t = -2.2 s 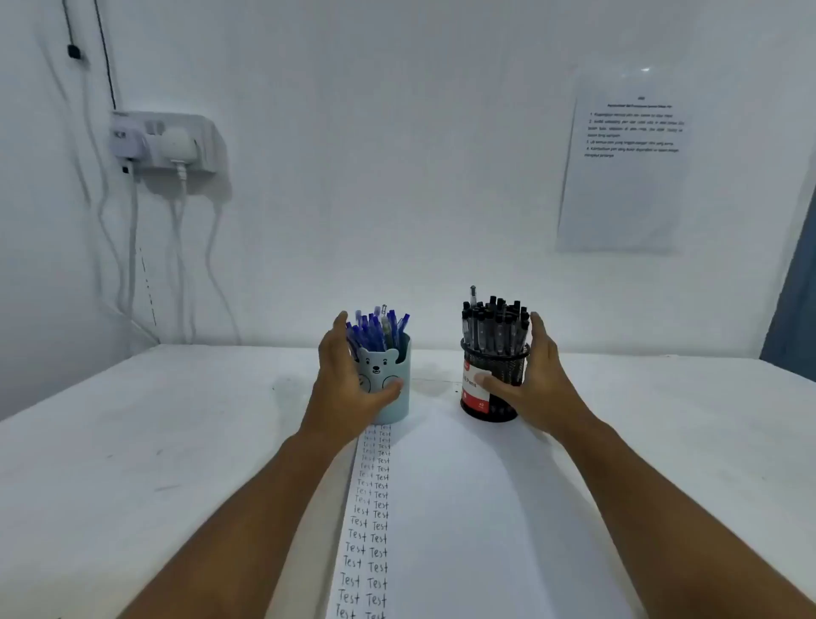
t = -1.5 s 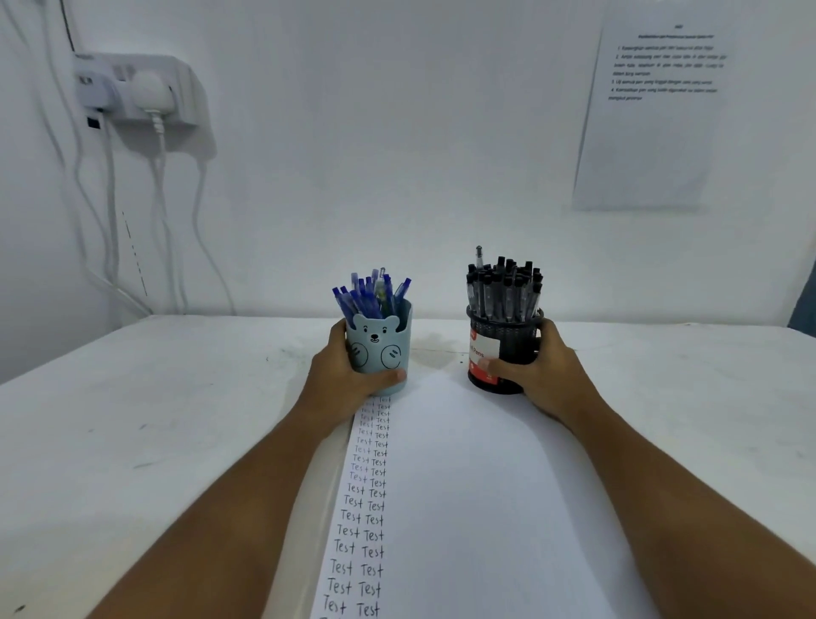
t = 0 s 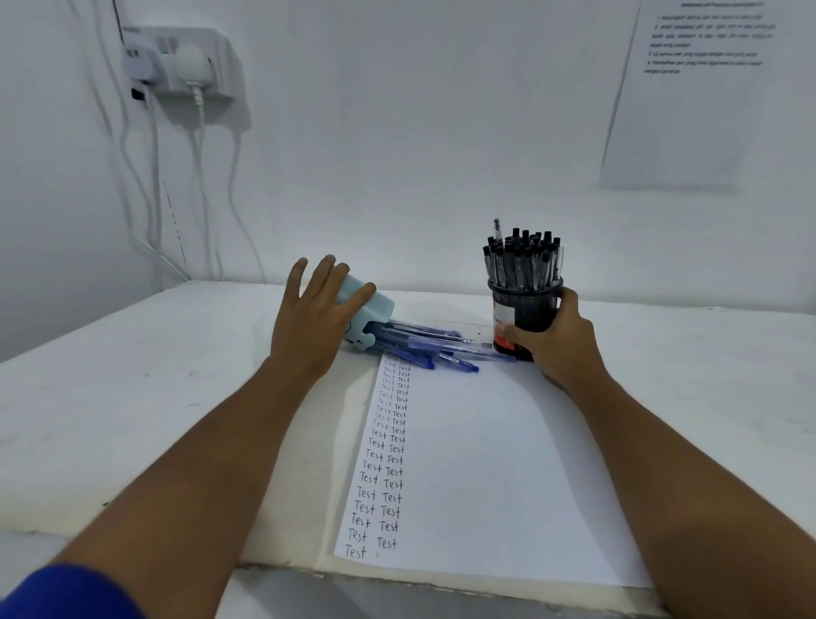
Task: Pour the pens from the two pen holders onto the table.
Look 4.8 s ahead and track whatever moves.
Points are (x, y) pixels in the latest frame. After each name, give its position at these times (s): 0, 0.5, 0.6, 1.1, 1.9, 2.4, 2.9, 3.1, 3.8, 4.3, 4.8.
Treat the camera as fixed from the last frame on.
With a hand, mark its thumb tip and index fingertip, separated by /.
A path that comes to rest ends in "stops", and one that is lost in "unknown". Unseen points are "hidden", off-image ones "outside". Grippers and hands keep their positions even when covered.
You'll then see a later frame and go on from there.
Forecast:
light blue bear pen holder: (361, 311) (333, 307) (332, 305) (350, 287) (410, 280) stops
black mesh pen holder: (524, 320) (523, 322) (524, 321) (529, 319) (548, 317) (545, 318) (547, 321) (544, 320) (546, 322) (560, 322) (606, 309)
bunch of blue pens: (418, 346) (412, 354) (413, 355) (422, 355) (422, 355) (422, 355) (400, 348) (395, 350) (382, 347) (372, 342) (369, 342)
bunch of black pens: (523, 260) (521, 261) (521, 260) (527, 260) (554, 258) (549, 260) (549, 260) (546, 260) (548, 261) (560, 259) (567, 285)
left hand: (320, 325)/(357, 286) (291, 333)/(330, 284) (291, 333)/(329, 281) (317, 317)/(344, 263) (430, 301)/(392, 275) (425, 306)/(375, 285) (490, 375)/(495, 356) (456, 360)/(466, 348) (453, 392)/(460, 351) (422, 356)/(428, 347) (419, 359)/(430, 331)
right hand: (499, 326)/(545, 289) (498, 327)/(543, 286) (498, 326)/(544, 286) (503, 322)/(550, 286) (523, 312)/(569, 288) (521, 316)/(568, 289) (521, 320)/(568, 292) (519, 321)/(566, 291) (521, 321)/(567, 292) (538, 323)/(582, 288) (591, 346)/(613, 284)

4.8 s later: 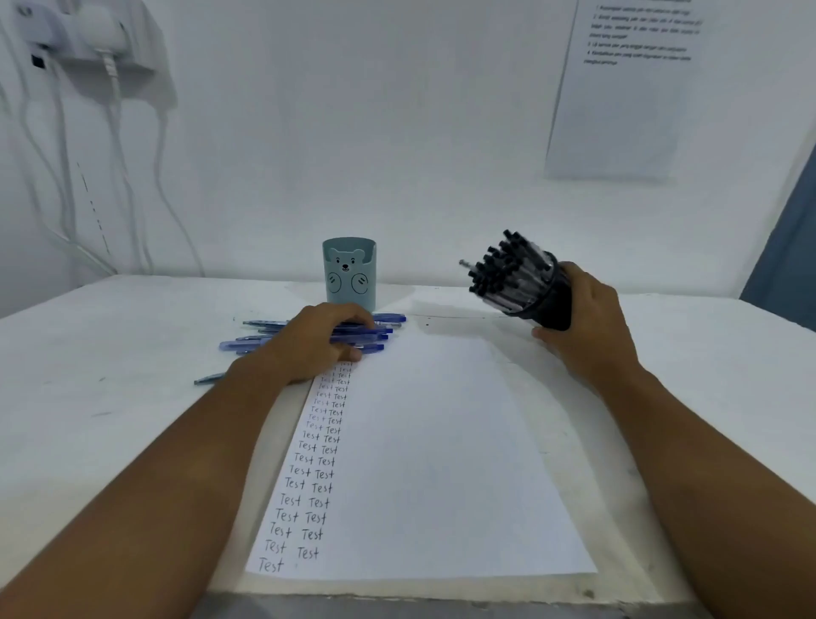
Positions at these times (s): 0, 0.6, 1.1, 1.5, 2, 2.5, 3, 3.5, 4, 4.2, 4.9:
black mesh pen holder: (546, 296) (532, 293) (521, 292) (526, 284) (543, 275) (553, 282) (630, 285) (600, 282) (593, 283) (582, 272) (492, 263)
bunch of black pens: (510, 273) (484, 311) (476, 310) (483, 312) (486, 312) (495, 315) (511, 323) (516, 331) (514, 334) (512, 333) (482, 333)
left hand: (362, 353)/(373, 324) (479, 359)/(462, 270) (494, 361)/(459, 280) (511, 350)/(471, 277) (498, 353)/(471, 282) (511, 347)/(493, 307) (511, 349)/(489, 306) (515, 348)/(486, 296) (518, 368)/(489, 303) (511, 363)/(479, 299) (499, 357)/(476, 318)
right hand: (533, 334)/(553, 272) (575, 321)/(534, 269) (562, 307)/(520, 266) (568, 299)/(523, 260) (587, 299)/(541, 249) (591, 310)/(555, 255) (637, 313)/(635, 258) (611, 322)/(624, 257) (570, 311)/(626, 263) (556, 286)/(617, 255) (480, 280)/(518, 254)

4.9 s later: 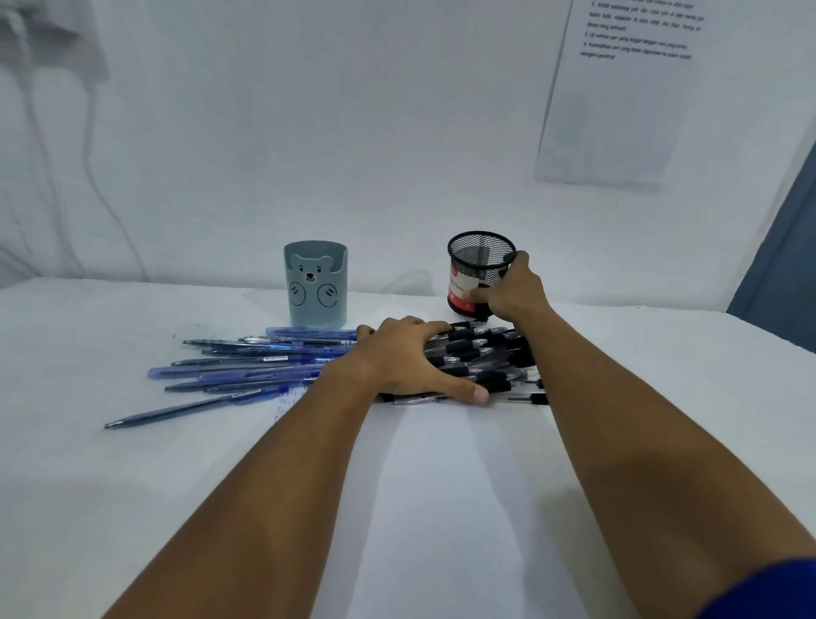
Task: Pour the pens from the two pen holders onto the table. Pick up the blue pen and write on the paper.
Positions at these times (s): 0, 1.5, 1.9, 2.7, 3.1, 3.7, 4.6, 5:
black mesh pen holder: (478, 273) (466, 287) stops
bunch of blue pens: (252, 365) (252, 365) (288, 360) (252, 359) (246, 358) (237, 358) (225, 358) (221, 361)
bunch of black pens: (469, 357) (468, 363) (497, 370) (491, 367) (501, 367) (517, 368) (523, 375) (523, 375)
left hand: (491, 390)/(461, 337) (463, 393)/(446, 326) (307, 379)/(317, 369) (277, 370)/(283, 366) (280, 368)/(302, 358) (267, 355)/(289, 343) stops
right hand: (465, 293)/(507, 263) (477, 298)/(501, 278) (363, 351)/(376, 317) (393, 376)/(391, 340) (404, 362)/(404, 331) (413, 365)/(400, 351) (353, 358)/(351, 350) (348, 380)/(332, 368)

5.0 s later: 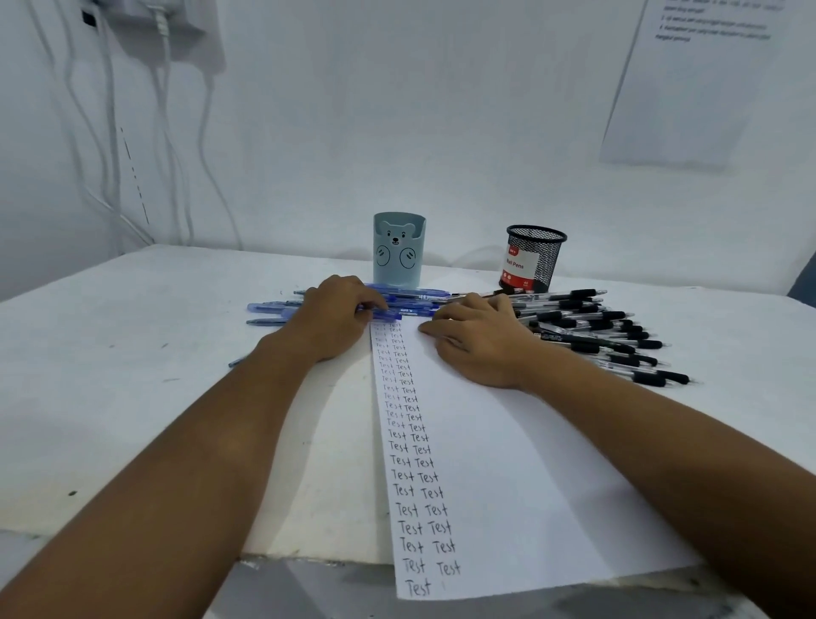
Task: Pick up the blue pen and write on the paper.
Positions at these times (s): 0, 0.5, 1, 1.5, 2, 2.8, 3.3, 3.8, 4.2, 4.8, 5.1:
white paper with handwritten Test columns: (504, 440) (501, 445) (501, 445) (501, 445) (501, 445) (502, 444) (484, 442) (478, 446) stops
blue ballpoint pen: hidden hidden (408, 315) (422, 299) (449, 281) (464, 306) (475, 307) (462, 287) (450, 276) (444, 278) (442, 280)
left hand: (367, 306)/(385, 304) (367, 304)/(385, 295) (388, 318)/(397, 309) (386, 306)/(388, 302) (384, 308)/(392, 306) (396, 341)/(385, 319) (391, 336)/(386, 316) (386, 330)/(382, 314) (377, 324)/(378, 316) stops
right hand: (436, 331)/(418, 323) (458, 312)/(450, 310) (433, 309)/(430, 307) (454, 296)/(449, 295) (477, 256)/(474, 261) (493, 275)/(486, 283) (487, 270)/(482, 264) (484, 243)/(460, 263) (431, 272)/(432, 283) (414, 306)/(430, 289) (412, 309)/(427, 291)

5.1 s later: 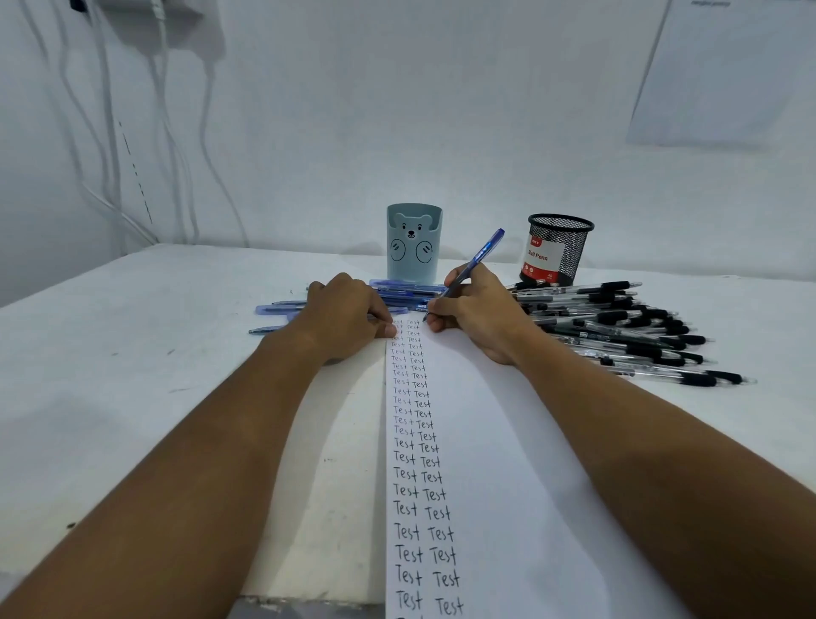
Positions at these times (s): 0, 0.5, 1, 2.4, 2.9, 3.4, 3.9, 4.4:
blue ballpoint pen: (464, 274) (462, 273) (471, 274) (471, 271) (490, 266) (510, 255) (508, 251) (576, 263)
left hand: (397, 321)/(395, 312) (397, 322)/(394, 313) (399, 321)/(394, 312) (399, 322)/(394, 313) (399, 322)/(395, 315) (343, 305)/(357, 312) (371, 331)/(359, 321) (365, 298)/(372, 286)
right hand: (432, 306)/(448, 286) (431, 309)/(446, 288) (439, 305)/(456, 285) (442, 306)/(453, 287) (454, 292)/(471, 276) (498, 226)/(487, 238) (495, 223)/(475, 241) (555, 249)/(537, 227)

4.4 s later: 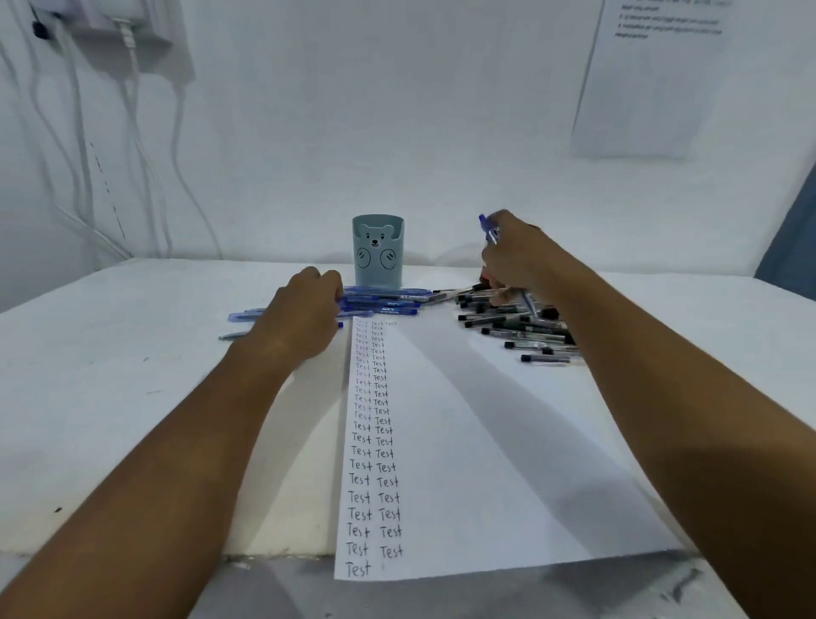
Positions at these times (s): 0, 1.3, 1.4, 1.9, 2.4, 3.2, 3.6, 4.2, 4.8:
blue ballpoint pen: (507, 264) (597, 400) stops
blue ballpoint pen: hidden (337, 336) (337, 336) (338, 337) (363, 324) (409, 301) (493, 319) (447, 285) (426, 278)
left hand: (329, 302)/(337, 292) (383, 324)/(394, 321) (383, 324)/(394, 321) (381, 332)/(391, 318) (373, 319)/(379, 303) (388, 313)/(384, 297) (364, 327)/(371, 322) (355, 333)/(358, 328) (361, 332)/(362, 326)
right hand: (498, 253)/(483, 234) (573, 350)/(556, 343) (574, 345)/(554, 345) (568, 342)/(554, 340) (461, 308)/(455, 313) (440, 279)/(438, 282) (508, 277)/(504, 262) (447, 269)/(446, 279) (398, 309)/(412, 294)

